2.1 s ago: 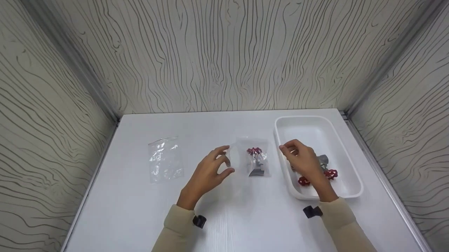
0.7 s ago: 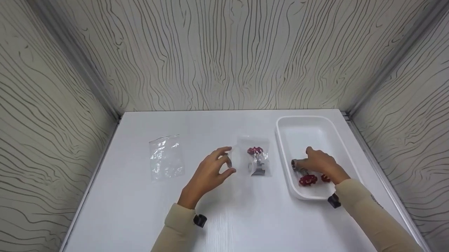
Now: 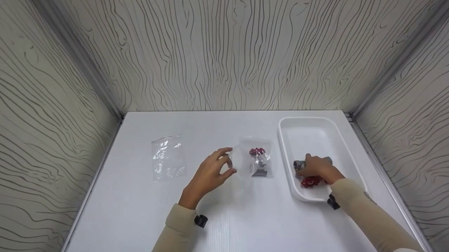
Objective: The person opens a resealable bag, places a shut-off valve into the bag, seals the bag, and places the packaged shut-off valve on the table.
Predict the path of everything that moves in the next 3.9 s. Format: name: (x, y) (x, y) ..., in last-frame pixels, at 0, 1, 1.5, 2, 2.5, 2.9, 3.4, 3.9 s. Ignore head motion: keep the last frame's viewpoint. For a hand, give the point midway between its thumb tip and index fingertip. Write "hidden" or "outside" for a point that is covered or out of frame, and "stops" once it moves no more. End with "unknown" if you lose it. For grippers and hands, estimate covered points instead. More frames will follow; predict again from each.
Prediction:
metal shut-off valve with red handwheel: (305, 174) (306, 172) (306, 170) (307, 165) (304, 158) (301, 155) (293, 153) (282, 155)
right hand: (309, 173) (310, 174) (310, 173) (311, 173) (307, 166) (304, 163) (296, 162) (287, 163)

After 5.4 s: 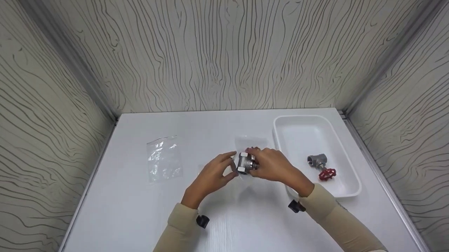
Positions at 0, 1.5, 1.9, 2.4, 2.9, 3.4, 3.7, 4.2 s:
metal shut-off valve with red handwheel: (250, 164) (245, 171) (244, 172) (243, 173) (240, 173) stops
clear resealable plastic bag: (227, 176) (227, 179) (227, 180) (226, 181) (226, 184) (226, 188) stops
right hand: (254, 168) (251, 179) (250, 183) (247, 183) (245, 182) (243, 182) stops

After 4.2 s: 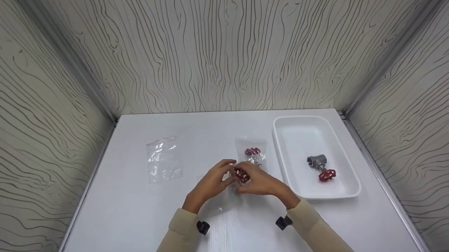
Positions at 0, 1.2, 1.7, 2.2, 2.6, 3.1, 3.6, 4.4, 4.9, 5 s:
metal shut-off valve with red handwheel: (239, 178) (235, 175) (232, 177) (232, 181) (231, 182) (232, 187) (234, 186) (236, 179) stops
clear resealable plastic bag: (227, 192) (228, 196) (228, 197) (229, 194) (230, 192) (231, 187) (233, 181) (234, 173) stops
left hand: (241, 184) (234, 172) (230, 174) (225, 173) (223, 171) (222, 168) (222, 165) stops
right hand: (239, 184) (246, 181) (246, 181) (249, 174) (250, 172) (251, 166) (253, 162) (256, 161) stops

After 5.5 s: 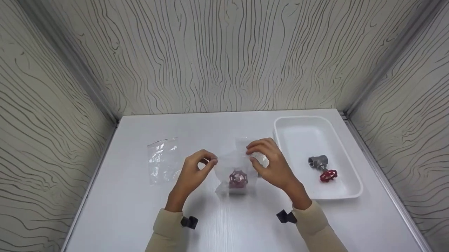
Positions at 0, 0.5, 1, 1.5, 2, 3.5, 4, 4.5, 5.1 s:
right hand: (253, 162) (236, 169) (231, 167) stops

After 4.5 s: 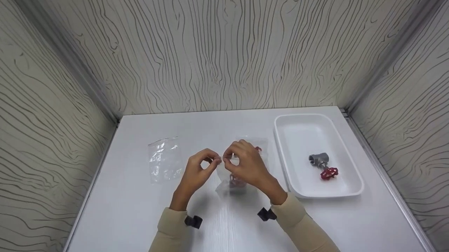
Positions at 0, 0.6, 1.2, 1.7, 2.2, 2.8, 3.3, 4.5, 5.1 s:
left hand: (226, 165) (228, 165) (228, 165) (226, 165) (230, 167) (231, 168) (233, 167) (230, 168) (235, 168)

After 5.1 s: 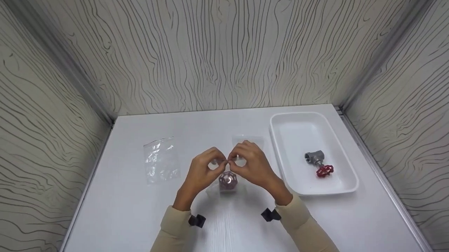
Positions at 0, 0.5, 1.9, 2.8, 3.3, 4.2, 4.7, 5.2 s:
left hand: (232, 167) (229, 167) (231, 167) (230, 166) (230, 166) (229, 165) (213, 157) (204, 178)
right hand: (236, 166) (237, 165) (234, 166) (239, 165) (238, 164) (230, 185) (231, 183) (232, 181)

